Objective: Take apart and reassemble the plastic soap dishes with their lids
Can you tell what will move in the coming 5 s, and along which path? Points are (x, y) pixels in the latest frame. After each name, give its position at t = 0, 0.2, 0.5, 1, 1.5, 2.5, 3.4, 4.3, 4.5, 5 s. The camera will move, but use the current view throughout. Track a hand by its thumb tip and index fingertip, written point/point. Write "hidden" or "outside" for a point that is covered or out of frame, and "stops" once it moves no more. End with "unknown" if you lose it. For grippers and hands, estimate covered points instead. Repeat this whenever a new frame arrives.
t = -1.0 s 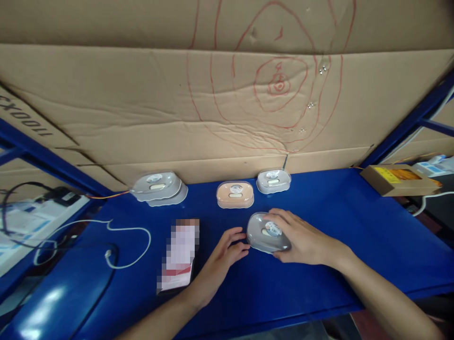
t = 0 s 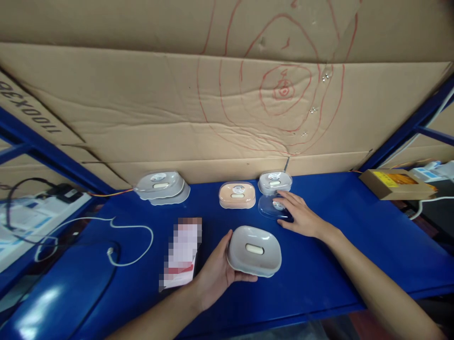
grey slotted soap dish tray: (255, 250) (254, 249) (252, 248) (271, 228) (265, 233) (262, 246) (257, 255) (251, 242) (250, 242) (267, 219)
clear lid with sticker: (274, 206) (275, 205) (275, 205) (275, 205) (275, 205) (275, 205) (273, 206) (250, 236) (249, 236) (268, 214)
cream soap dish base: (255, 251) (254, 250) (254, 249) (261, 257) (278, 300) (268, 276) (256, 257) (251, 246) (250, 247) (267, 220)
left hand: (234, 231)/(255, 239) (234, 229)/(255, 237) (233, 229)/(252, 238) (262, 288)/(254, 233) outside/(273, 299) (261, 285)/(264, 276) (253, 281)/(259, 246) (249, 260)/(249, 227) (249, 259)/(248, 226) (250, 262)/(253, 232)
right hand: (279, 221)/(273, 201) (271, 240)/(263, 208) (259, 273)/(248, 234) (275, 247)/(265, 221) (269, 260)/(257, 227) (266, 269)/(264, 265) (276, 222)/(271, 203) (262, 257)/(250, 235) (264, 256)/(249, 238) (280, 229)/(268, 214)

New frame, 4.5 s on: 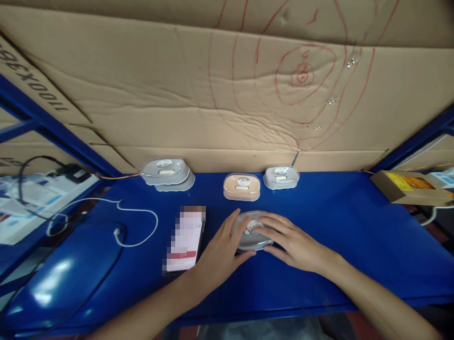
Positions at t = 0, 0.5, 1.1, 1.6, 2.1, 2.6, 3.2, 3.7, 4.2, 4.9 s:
grey slotted soap dish tray: (253, 234) (272, 213) (278, 179) stops
clear lid with sticker: (253, 229) (273, 208) (279, 175) stops
cream soap dish base: (253, 239) (272, 214) (278, 180) stops
grey slotted soap dish tray: (281, 179) (281, 179) (293, 181) (314, 230) (254, 223) (259, 233) (267, 258) (263, 246) (279, 227) (268, 227)
clear lid with sticker: (282, 175) (282, 175) (294, 178) (314, 226) (254, 218) (259, 228) (271, 206) (269, 200) stops
cream soap dish base: (281, 180) (281, 180) (293, 182) (313, 231) (254, 227) (259, 235) (265, 258) (263, 249) (267, 257) (269, 285)
left hand: (250, 251)/(252, 218) (251, 253)/(257, 224) (251, 256)/(259, 233) (259, 271)/(268, 238) (250, 251)/(262, 228) (250, 252)/(254, 221) (256, 292)/(264, 233) (260, 272)/(253, 223) (254, 282)/(256, 227) (265, 298)/(266, 264)
right hand: (266, 249)/(253, 230) (284, 224)/(273, 208) (305, 189)/(302, 179) (335, 251)/(325, 239) (275, 236)/(264, 219) (270, 259)/(259, 226) (280, 220)/(272, 205) (272, 276)/(258, 244) (289, 235)/(277, 233) (276, 270)/(273, 256)

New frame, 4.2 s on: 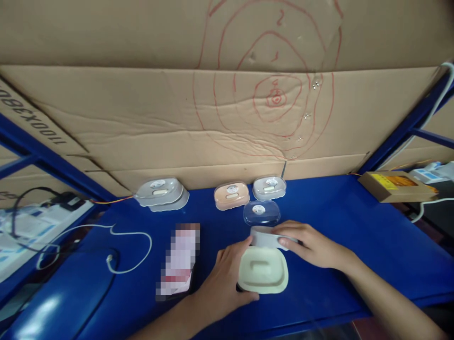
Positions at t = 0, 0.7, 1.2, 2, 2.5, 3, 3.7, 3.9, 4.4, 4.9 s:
grey slotted soap dish tray: (270, 238) (261, 239) (260, 233) (249, 262) (250, 259) (251, 258) (250, 246) (256, 250) (256, 252) (257, 243)
clear lid with sticker: (262, 212) (262, 212) (262, 212) (262, 212) (262, 212) (262, 212) (275, 223) (262, 242) (256, 245) (259, 257)
cream soap dish base: (263, 270) (264, 299) (248, 277) (249, 269) (250, 263) (250, 260) (249, 247) (256, 251) (255, 256) (255, 233)
left hand: (252, 299)/(251, 239) (262, 315)/(262, 278) (241, 255)/(248, 250) (246, 288)/(256, 256) (246, 292)/(253, 244) (244, 277)/(253, 249) (240, 263)/(250, 252) (243, 268)/(248, 241) (249, 269)/(236, 228) (246, 275)/(241, 241)
right hand: (280, 244)/(269, 244) (270, 283)/(268, 268) (264, 291)/(263, 292) (261, 291)/(253, 275) (265, 274)/(253, 271) (264, 271)/(251, 251) (275, 240)/(270, 221) (270, 265)/(259, 242) (268, 275)/(250, 250) (272, 264)/(272, 217)

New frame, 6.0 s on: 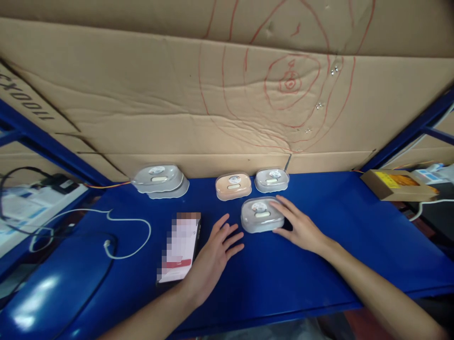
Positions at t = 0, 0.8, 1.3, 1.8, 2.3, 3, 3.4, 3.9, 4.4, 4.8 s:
grey slotted soap dish tray: (262, 217) (276, 204) (281, 205) (286, 204) (284, 204) (270, 206) (234, 194) (234, 187) stops
clear lid with sticker: (262, 212) (277, 200) (281, 200) (287, 199) (285, 198) (270, 201) (234, 189) (234, 183) stops
cream soap dish base: (262, 217) (276, 206) (279, 206) (282, 205) (284, 204) (270, 207) (235, 195) (234, 188) stops
peach slotted soap dish tray: (233, 187) (233, 187) (231, 190) (247, 227) (250, 232) (262, 251) (262, 252) (262, 248) (267, 259) (264, 252)
clear lid with sticker: (233, 183) (233, 183) (231, 186) (248, 223) (251, 228) (263, 248) (264, 250) (266, 246) (272, 211) (269, 207)
cream soap dish base: (233, 188) (233, 188) (231, 191) (247, 227) (250, 232) (261, 251) (261, 252) (262, 249) (267, 259) (264, 252)
left hand: (225, 223)/(228, 215) (247, 249)/(245, 228) (227, 226)/(224, 214) (238, 247)/(244, 221) (240, 254)/(248, 226) (240, 278)/(261, 244) (250, 287)/(259, 244) (260, 273)/(243, 223) (262, 292)/(249, 228) (257, 279)/(249, 228)
right hand: (276, 228)/(270, 203) (275, 218)/(271, 199) (237, 207)/(229, 184) (277, 223)/(265, 209) (292, 213)/(286, 187) (277, 219)/(276, 190) (240, 205)/(237, 181) (275, 274)/(261, 225) (273, 227)/(270, 201) (273, 224)/(267, 200)

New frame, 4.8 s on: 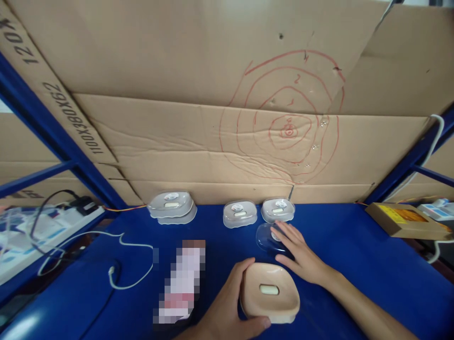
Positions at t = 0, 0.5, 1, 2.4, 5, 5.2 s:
peach slotted soap dish tray: (270, 291) (267, 273) (274, 261) (267, 261) (260, 237) (262, 251)
cream soap dish base: (269, 291) (265, 296) (278, 319) (281, 329) hidden (277, 311)
left hand: (262, 325)/(253, 261) (262, 307)/(246, 250) outside/(253, 260) outside/(276, 308) unknown
right hand: (278, 258)/(272, 231) (279, 289)/(265, 258) (281, 281)/(272, 259) (275, 288)/(263, 273) (282, 262)/(275, 247) (274, 285)/(264, 265)

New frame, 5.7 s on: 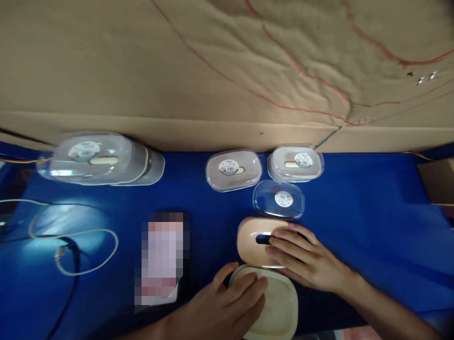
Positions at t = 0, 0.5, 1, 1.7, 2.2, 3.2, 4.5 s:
peach slotted soap dish tray: (266, 242) (269, 242) (276, 267) (268, 285) (267, 270) (257, 269) (253, 270)
clear lid with sticker: (279, 199) (279, 199) (279, 199) (279, 199) (279, 199) (279, 199) (256, 253)
cream soap dish base: (267, 304) (264, 295) (269, 298) (265, 291) (265, 278) (257, 268) (251, 269)
left hand: (262, 336)/(261, 296) (262, 322)/(263, 292) (259, 304)/(267, 290) (254, 296)/(265, 254) (255, 318)/(246, 237) (237, 269)/(254, 252) (233, 270)/(251, 242)
right hand: (281, 261)/(268, 251) (276, 274)/(269, 256) (286, 305)/(280, 284) (274, 325)/(265, 301) (281, 288)/(263, 282) (277, 286)/(263, 268) (284, 291)/(275, 265)

